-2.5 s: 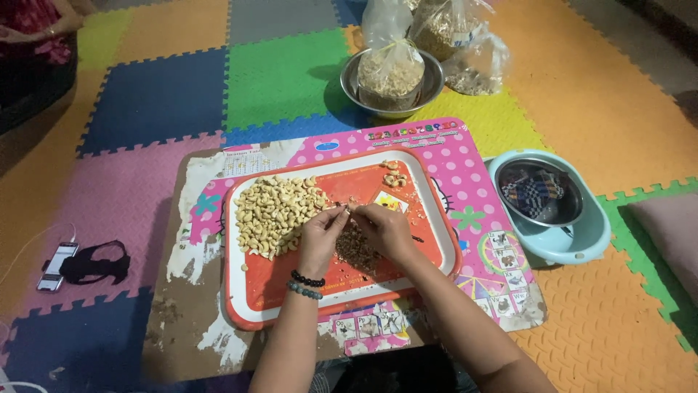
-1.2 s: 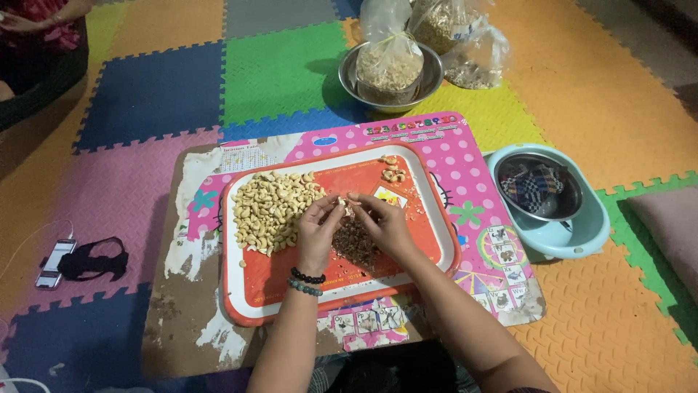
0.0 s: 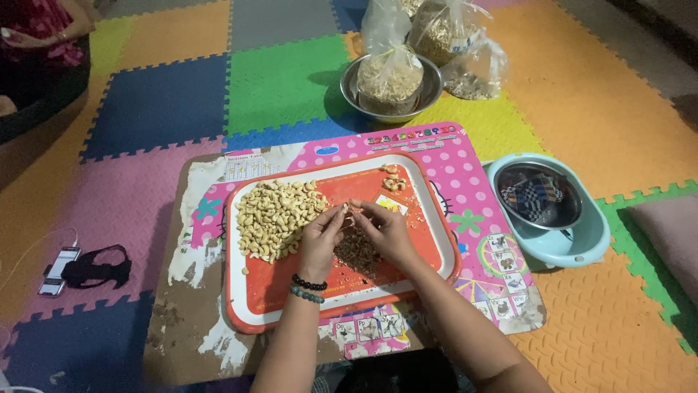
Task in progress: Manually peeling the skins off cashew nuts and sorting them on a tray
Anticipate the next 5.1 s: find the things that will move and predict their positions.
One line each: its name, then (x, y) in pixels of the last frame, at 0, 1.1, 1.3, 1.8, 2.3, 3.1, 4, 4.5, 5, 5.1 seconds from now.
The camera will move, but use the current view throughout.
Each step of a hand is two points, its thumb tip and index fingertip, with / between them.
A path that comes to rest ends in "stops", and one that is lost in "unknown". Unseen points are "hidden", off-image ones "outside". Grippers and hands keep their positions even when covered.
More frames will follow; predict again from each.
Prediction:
small peeling knife: hidden hidden hidden hidden (445, 225) hidden (338, 209) stops
cashew nut: hidden hidden hidden hidden (387, 182) (345, 212) stops
left hand: (343, 213)/(343, 207) (342, 215)/(343, 209) (342, 214)/(345, 210) (329, 212)/(322, 198) (338, 219)/(340, 210) (342, 216)/(341, 208) (342, 216)/(343, 213) (339, 210)/(347, 213) stops
right hand: (355, 214)/(353, 201) (354, 214)/(352, 203) (353, 217)/(352, 209) (398, 198)/(394, 178) (392, 198)/(393, 178) (356, 213)/(355, 190) (356, 221)/(352, 213) (353, 221)/(350, 207) stops

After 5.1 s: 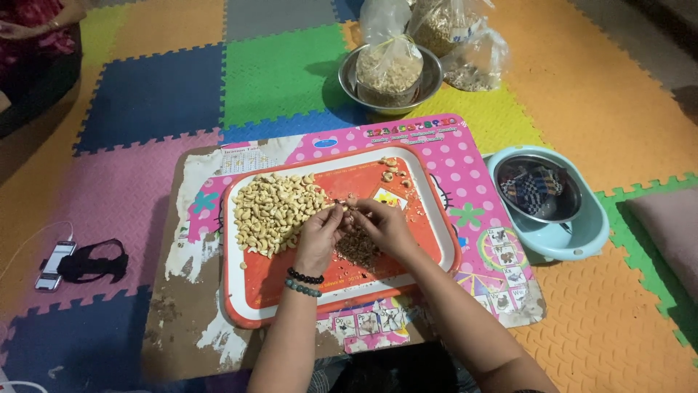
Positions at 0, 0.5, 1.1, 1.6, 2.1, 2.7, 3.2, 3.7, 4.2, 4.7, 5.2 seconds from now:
left hand: (339, 204)/(347, 211) (338, 203)/(346, 211) (342, 206)/(347, 205) stops

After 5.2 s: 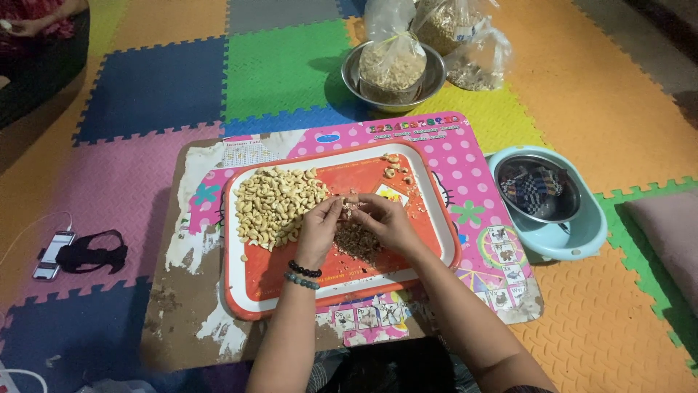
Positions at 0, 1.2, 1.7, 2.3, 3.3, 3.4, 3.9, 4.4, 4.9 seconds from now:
cashew nut: hidden hidden hidden hidden hidden hidden (413, 180) (354, 200) (347, 202)
left hand: (342, 198)/(347, 195) (338, 201)/(346, 199) (332, 194)/(335, 202) (342, 199)/(341, 207) (346, 202)/(345, 207) (335, 200)/(332, 201) (334, 201)/(328, 192) (346, 202)/(350, 198) (340, 202)/(344, 197)
right hand: (350, 213)/(348, 198) (356, 207)/(353, 192) (363, 200)/(360, 184) (353, 207)/(351, 198) (362, 204)/(358, 195) (382, 189)/(382, 177) (409, 189)/(411, 174) (361, 201)/(366, 172) (353, 210)/(349, 191)

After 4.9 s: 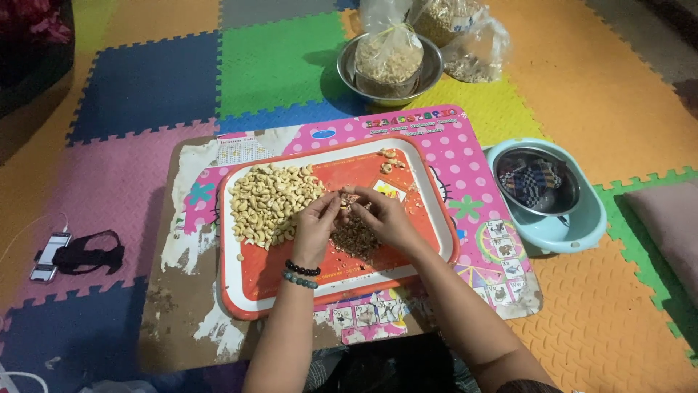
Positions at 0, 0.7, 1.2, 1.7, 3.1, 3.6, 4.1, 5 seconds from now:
small peeling knife: hidden (339, 193) (340, 194) (340, 194) hidden hidden (442, 196) hidden
cashew nut: hidden hidden hidden hidden hidden hidden (389, 167) (342, 194)
left hand: (338, 199)/(341, 194) (340, 200)/(342, 200) (343, 201)/(344, 197) (338, 195)/(347, 203) (333, 197)/(339, 197) (301, 189)/(297, 180) (340, 200)/(336, 189) (337, 198)/(334, 194)
right hand: (351, 207)/(346, 188) (358, 201)/(352, 198) (351, 204)/(349, 189) (353, 204)/(353, 194) (351, 205)/(350, 195) (395, 164)/(402, 148) (387, 176)/(389, 170) (370, 184)/(369, 168)

